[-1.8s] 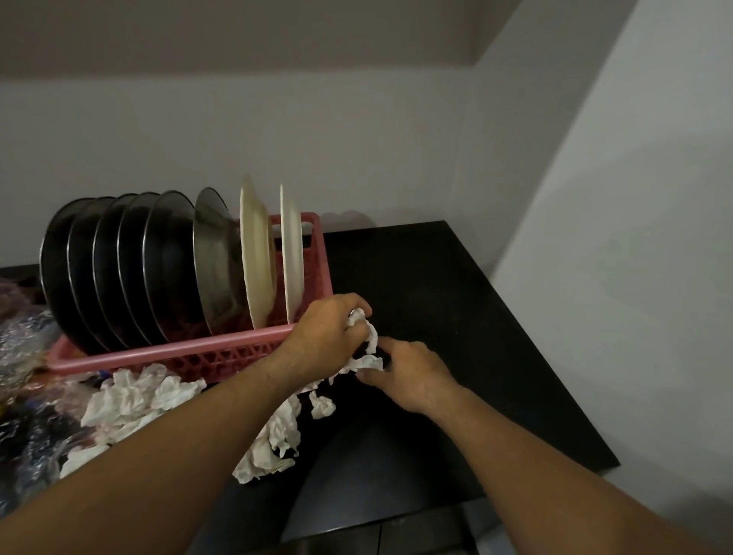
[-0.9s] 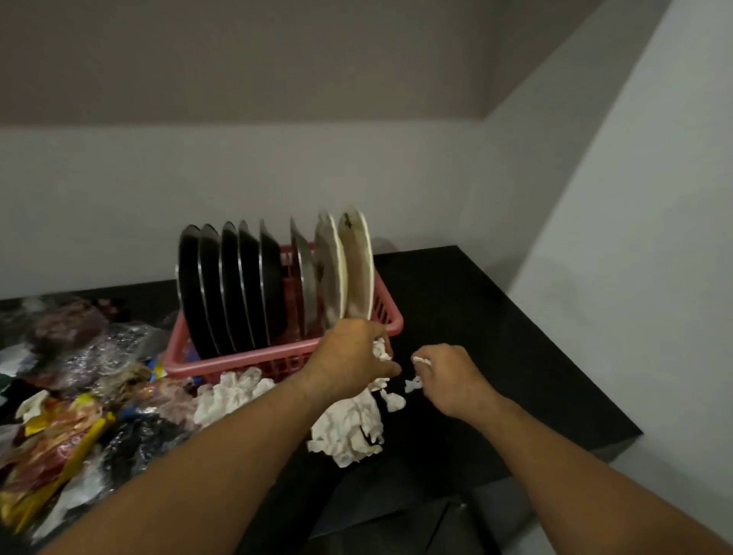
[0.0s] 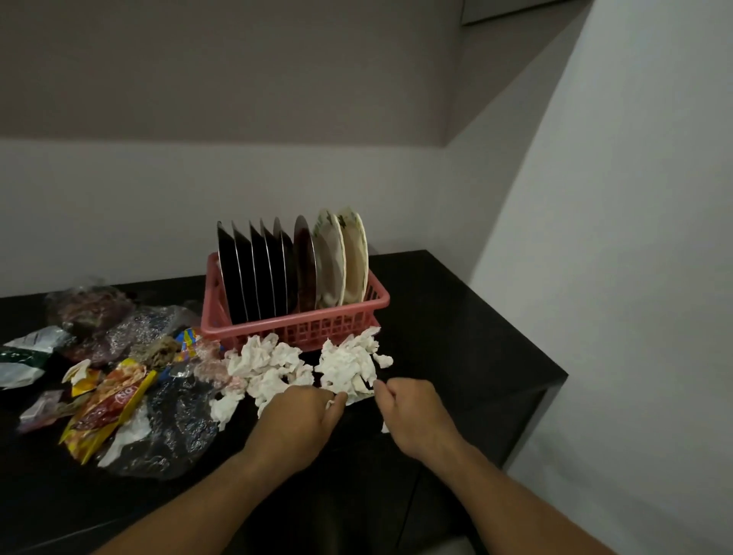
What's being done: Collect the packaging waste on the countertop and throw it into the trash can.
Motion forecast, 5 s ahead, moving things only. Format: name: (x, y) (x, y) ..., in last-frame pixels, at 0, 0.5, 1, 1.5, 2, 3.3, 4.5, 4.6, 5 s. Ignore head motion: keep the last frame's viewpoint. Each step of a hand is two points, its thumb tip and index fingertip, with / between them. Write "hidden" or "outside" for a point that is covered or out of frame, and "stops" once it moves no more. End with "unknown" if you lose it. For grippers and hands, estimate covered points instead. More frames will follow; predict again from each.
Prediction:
crumpled white tissue: (332, 399) (293, 509) outside outside hidden hidden hidden hidden hidden
small white tissue scrap: (386, 427) (331, 539) hidden hidden hidden hidden hidden hidden hidden
crumpled white tissue: hidden hidden hidden hidden hidden hidden (393, 333) (402, 332) (415, 359)
crumpled white tissue: hidden hidden hidden hidden hidden (327, 371) (359, 355) (365, 359) (371, 354)
left hand: (346, 390)/(318, 427) (310, 495)/(281, 532) outside outside outside (323, 409)/(320, 411) (357, 348)/(357, 337) (367, 359)/(366, 339) (377, 362)/(368, 361)
right hand: (373, 382)/(385, 417) (324, 487)/(331, 526) outside outside outside (357, 412)/(361, 409) (399, 319)/(394, 332) (388, 331)/(398, 335) (411, 358)/(396, 346)

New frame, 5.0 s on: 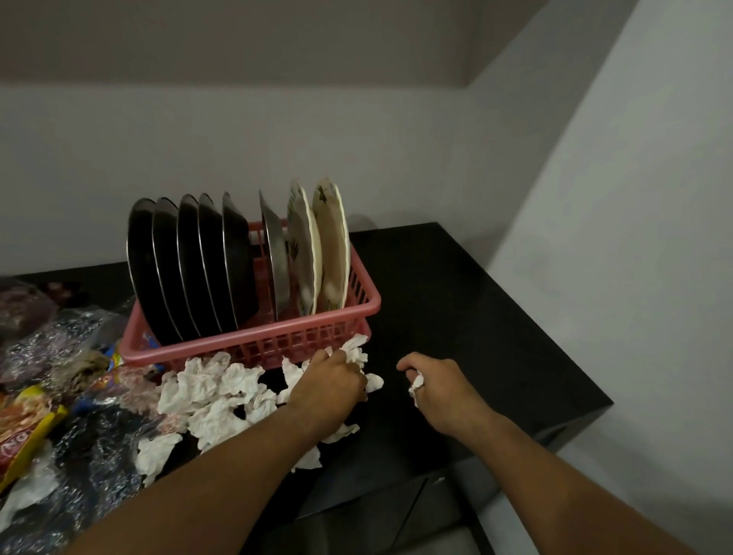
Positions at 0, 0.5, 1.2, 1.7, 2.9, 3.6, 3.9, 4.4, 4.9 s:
crumpled white tissue: (416, 387) (373, 389) (368, 385) hidden hidden outside outside stops
crumpled white tissue: (357, 378) (354, 354) (292, 387) hidden hidden outside outside outside hidden
left hand: (366, 387)/(356, 382) (362, 331)/(354, 342) (313, 380)/(317, 387) (249, 419)/(231, 464) outside outside outside outside (213, 534)/(227, 516)
right hand: (411, 385)/(392, 367) (364, 392)/(371, 385) (366, 390)/(353, 404) (316, 422)/(315, 470) outside outside outside outside (317, 500)/(323, 478)

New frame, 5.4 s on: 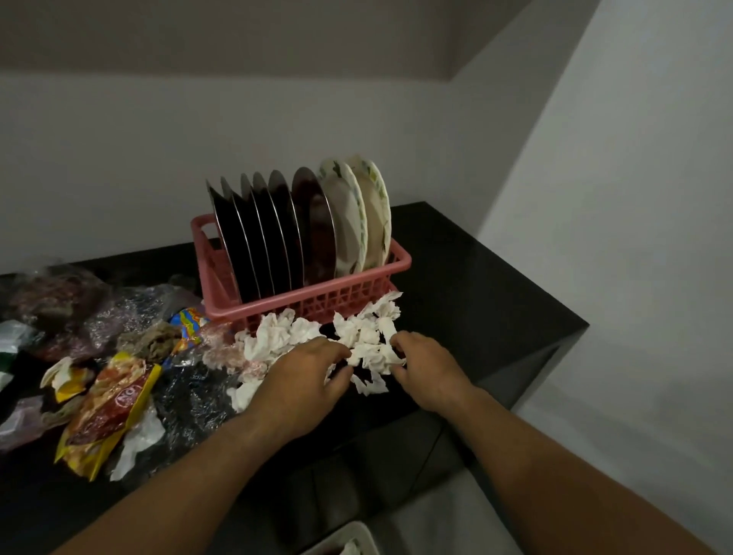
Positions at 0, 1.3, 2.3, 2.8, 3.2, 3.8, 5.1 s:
crumpled white tissue: (387, 356) (426, 332) (406, 336) (407, 326) (391, 381) (356, 499) outside
crumpled white tissue: hidden (376, 338) (365, 346) (364, 349) (317, 399) hidden outside
left hand: (353, 364)/(352, 348) (376, 329)/(364, 348) (370, 353)/(364, 349) (363, 332)/(364, 326) (331, 362)/(303, 399) (305, 504)/(270, 541) outside
right hand: (391, 363)/(389, 342) (402, 329)/(419, 333) (407, 341)/(407, 331) (412, 329)/(396, 324) (350, 356)/(378, 382) (331, 485)/(351, 518) outside

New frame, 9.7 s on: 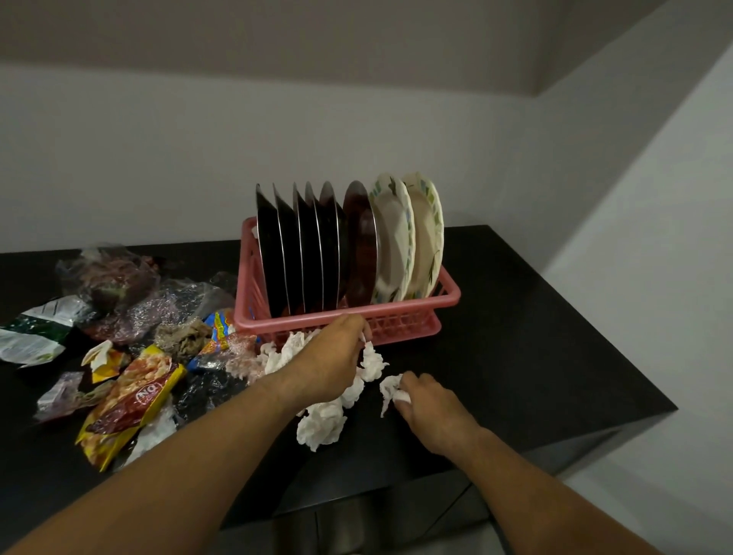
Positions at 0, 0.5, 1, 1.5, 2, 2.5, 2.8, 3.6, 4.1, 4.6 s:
ragged white tissue wad: (394, 391) (415, 376) (444, 378) (442, 380) (425, 393) (392, 426) (384, 430) (401, 467) outside hidden
white tissue wad: (369, 357) (380, 363) (393, 334) (375, 339) (368, 361) (338, 411) (326, 424) (335, 455) outside outside
left hand: (350, 343)/(372, 339) (387, 364)/(369, 354) (383, 341)/(384, 324) (390, 342)/(385, 348) (364, 350)/(373, 344) (337, 402)/(346, 391) (323, 408)/(331, 406) (340, 461)/(340, 435) outside outside
right hand: (394, 398)/(398, 385) (417, 365)/(415, 367) (456, 375)/(449, 368) (424, 355)/(438, 362) (427, 351)/(427, 352) (404, 434)/(403, 408) (385, 416)/(381, 399) (393, 467)/(389, 463) (381, 553)/(379, 549) outside

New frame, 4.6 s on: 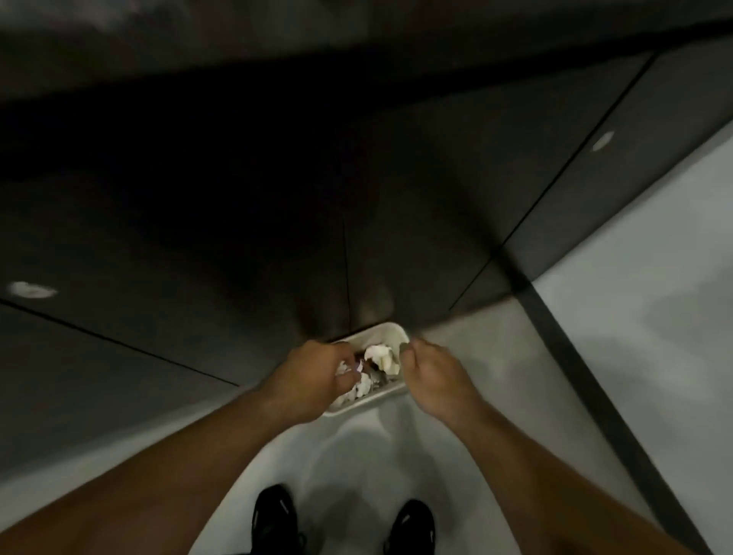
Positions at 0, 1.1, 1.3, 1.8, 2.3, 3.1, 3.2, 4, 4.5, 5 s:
white tissue wad: (345, 368) (352, 384) (352, 384) (352, 384) hidden hidden hidden hidden hidden hidden
left hand: (361, 370)/(353, 372) (363, 348)/(359, 339) (382, 309)/(372, 313) unknown
right hand: (408, 346)/(407, 362) (390, 335)/(387, 336) (417, 274)/(416, 282) unknown

